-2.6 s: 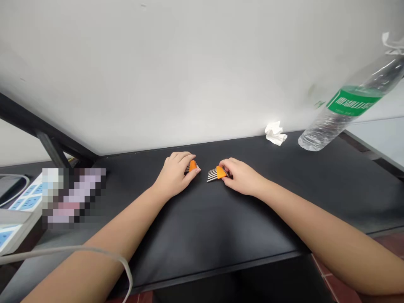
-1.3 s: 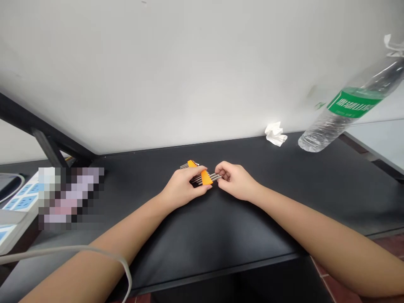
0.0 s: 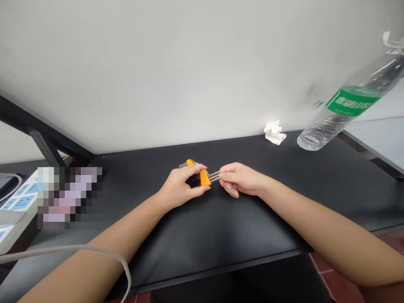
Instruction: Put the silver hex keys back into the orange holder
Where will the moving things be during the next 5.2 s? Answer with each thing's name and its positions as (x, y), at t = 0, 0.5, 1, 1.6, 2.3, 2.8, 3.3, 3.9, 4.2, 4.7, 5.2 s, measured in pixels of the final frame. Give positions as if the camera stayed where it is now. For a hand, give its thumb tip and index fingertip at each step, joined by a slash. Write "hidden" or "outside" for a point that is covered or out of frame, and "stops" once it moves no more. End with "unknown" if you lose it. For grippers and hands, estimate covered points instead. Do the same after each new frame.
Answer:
orange hex key holder: (205, 178) (198, 171) (200, 172) (201, 173) (211, 184) (202, 175) stops
bunch of large silver hex keys: (215, 177) (219, 171) (222, 173) (218, 178) (219, 178) (220, 178) (220, 178) (217, 179) (217, 178) (218, 176) (218, 171)
left hand: (208, 187)/(206, 171) (201, 178)/(200, 169) (203, 180)/(201, 169) (204, 181)/(202, 168) (213, 191)/(215, 174) (203, 179)/(203, 165) stops
right hand: (218, 175)/(225, 184) (223, 159)/(230, 170) (229, 164)/(237, 170) (230, 175)/(224, 174) (210, 179)/(218, 186) (225, 160)/(232, 169) (229, 163)/(234, 168) (226, 177)/(220, 174) (228, 176)/(222, 174) (228, 175)/(224, 175) (227, 171)/(228, 174)

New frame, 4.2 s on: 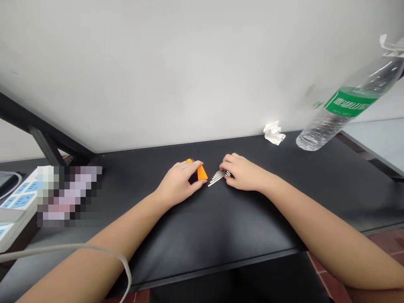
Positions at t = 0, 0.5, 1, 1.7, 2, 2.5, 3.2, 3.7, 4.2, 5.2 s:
orange hex key holder: (202, 173) (202, 174) (202, 174) (203, 176) (203, 177) (200, 175) (200, 174) (203, 176) (202, 177) (206, 183)
silver hex key: hidden hidden hidden hidden hidden (221, 171) (211, 174) (209, 179) (208, 178) hidden
silver hex key: hidden hidden hidden hidden hidden hidden hidden hidden (223, 173) (213, 183)
left hand: (204, 179)/(205, 165) (204, 181)/(205, 165) (204, 180)/(203, 165) (206, 182)/(206, 168) (205, 181)/(207, 168) (201, 182)/(204, 166) (201, 180)/(203, 165) (205, 183)/(207, 170) (203, 183)/(206, 169) (206, 186)/(210, 176)
right hand: (228, 175)/(221, 173) (227, 174)/(223, 175) (227, 170)/(228, 174) (219, 178)/(215, 182) (218, 174)/(217, 177) (233, 172)/(231, 174) (223, 174)/(220, 179) (226, 169)/(221, 168) (232, 176)/(232, 178) (216, 185)/(210, 186)

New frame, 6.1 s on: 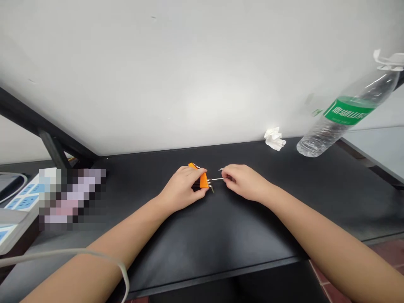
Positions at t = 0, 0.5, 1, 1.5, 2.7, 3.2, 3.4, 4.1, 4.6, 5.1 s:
orange hex key holder: (204, 181) (205, 184) (208, 186) (206, 185) (207, 185) (207, 186) (207, 186) (209, 193) (212, 193) (207, 187)
largest silver hex key: (211, 189) (213, 190) (216, 193) (214, 192) (214, 193) (215, 194) (215, 194) (217, 203) (220, 202) (215, 195)
thin silver hex key: hidden hidden hidden (224, 170) (216, 181) (214, 180) (214, 180) hidden hidden hidden
left hand: (205, 187)/(208, 173) (206, 188)/(209, 175) (208, 191)/(212, 179) (207, 190)/(211, 175) (208, 190)/(212, 176) (208, 191)/(212, 176) (208, 191)/(212, 176) (213, 201)/(216, 188) (213, 198)/(218, 185) (209, 192)/(212, 178)
right hand: (230, 179)/(229, 183) (226, 180)/(223, 187) (220, 182)/(213, 184) (232, 170)/(229, 172) (225, 182)/(225, 186) (228, 180)/(224, 184) (229, 180)/(223, 184) (219, 190)/(214, 196) (215, 185)/(225, 187) (235, 170)/(236, 175)

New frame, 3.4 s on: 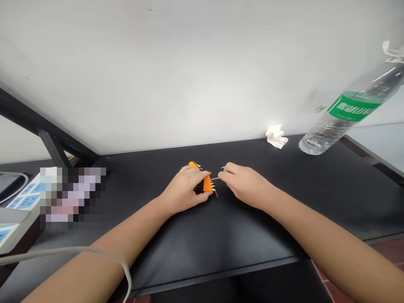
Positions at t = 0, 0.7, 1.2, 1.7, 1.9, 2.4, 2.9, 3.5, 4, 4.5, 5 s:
orange hex key holder: (208, 184) (210, 191) (213, 191) (208, 186) (208, 186) (207, 184) (208, 184) (209, 187) (213, 195) (210, 189) (208, 186)
largest silver hex key: (216, 193) (217, 202) (221, 201) (215, 193) (216, 193) (216, 191) (216, 192) (217, 196) (221, 203) hidden hidden
thin silver hex key: hidden (228, 165) (228, 165) (228, 168) (230, 168) (216, 175) (215, 177) (215, 180) hidden hidden hidden
left hand: (209, 190)/(212, 175) (213, 200)/(217, 186) (214, 196)/(218, 183) (210, 191)/(212, 176) (210, 191)/(212, 176) (209, 189)/(212, 175) (210, 189)/(212, 175) (211, 193)/(215, 180) (214, 198)/(221, 185) (213, 195)/(218, 179) (210, 192)/(213, 177)
right hand: (230, 178)/(224, 182) (219, 189)/(215, 194) (216, 184)/(226, 185) (236, 168)/(237, 173) (239, 171)/(239, 174) (227, 176)/(225, 179) (225, 176)/(223, 182) (226, 180)/(222, 188) (213, 186)/(217, 187) (215, 202)/(218, 194) (228, 170)/(231, 172)

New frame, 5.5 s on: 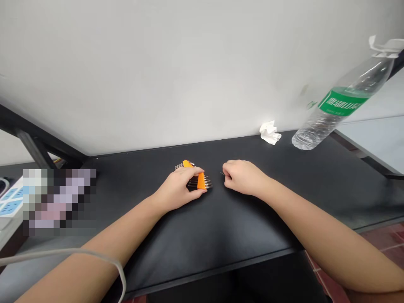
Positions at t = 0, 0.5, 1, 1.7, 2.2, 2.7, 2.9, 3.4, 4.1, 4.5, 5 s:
orange hex key holder: (201, 182) (203, 184) (205, 185) (210, 196) (209, 182) (228, 156) stops
orange hex key holder: (187, 163) (187, 163) (187, 163) (187, 163) (187, 163) (190, 166) (190, 173) (198, 179) stops
bunch of large silver hex keys: (179, 167) (179, 167) (179, 167) (179, 167) (181, 169) (183, 171) (183, 175) (192, 181) (206, 176) (213, 175) (216, 176)
bunch of small silver hex keys: hidden hidden hidden hidden hidden (182, 167) (183, 171) (191, 177) (190, 179) stops
tiny silver hex key: (223, 175) (209, 177) (210, 177) hidden hidden hidden hidden hidden hidden hidden hidden
left hand: (203, 189)/(203, 172) (205, 191)/(206, 175) (206, 192)/(208, 178) (213, 199)/(215, 187) (205, 189)/(207, 169) (192, 171)/(188, 163) (193, 177)/(191, 169) (199, 185)/(199, 174) (202, 185)/(198, 177) (199, 186)/(196, 177) (199, 185)/(196, 176)
right hand: (230, 178)/(230, 179) (217, 178)/(216, 182) (216, 179)/(215, 184) (206, 190)/(215, 185) (209, 183)/(212, 182) (234, 159)/(230, 158) (226, 164)/(222, 162) (203, 182)/(208, 182) (214, 177)/(215, 178) (223, 170)/(224, 173) (227, 175)/(218, 167)

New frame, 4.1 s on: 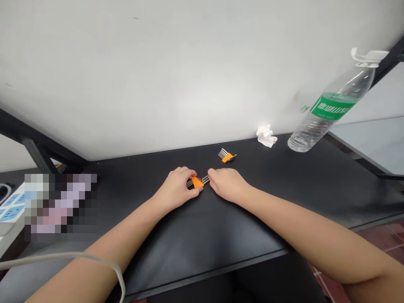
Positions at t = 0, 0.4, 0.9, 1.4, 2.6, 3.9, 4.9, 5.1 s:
bunch of large silver hex keys: (205, 179) (212, 178) (215, 179) (215, 179) hidden (220, 178) stops
bunch of small silver hex keys: (189, 182) (187, 182) (187, 182) (186, 183) (196, 188) (216, 166) (222, 169) (222, 169)
right hand: (213, 179)/(214, 181) (221, 173)/(222, 176) (225, 178)/(216, 170) (225, 175)/(221, 175) (203, 188)/(203, 184) (223, 164)/(223, 167) (235, 164)/(234, 168) (235, 167)/(228, 166)

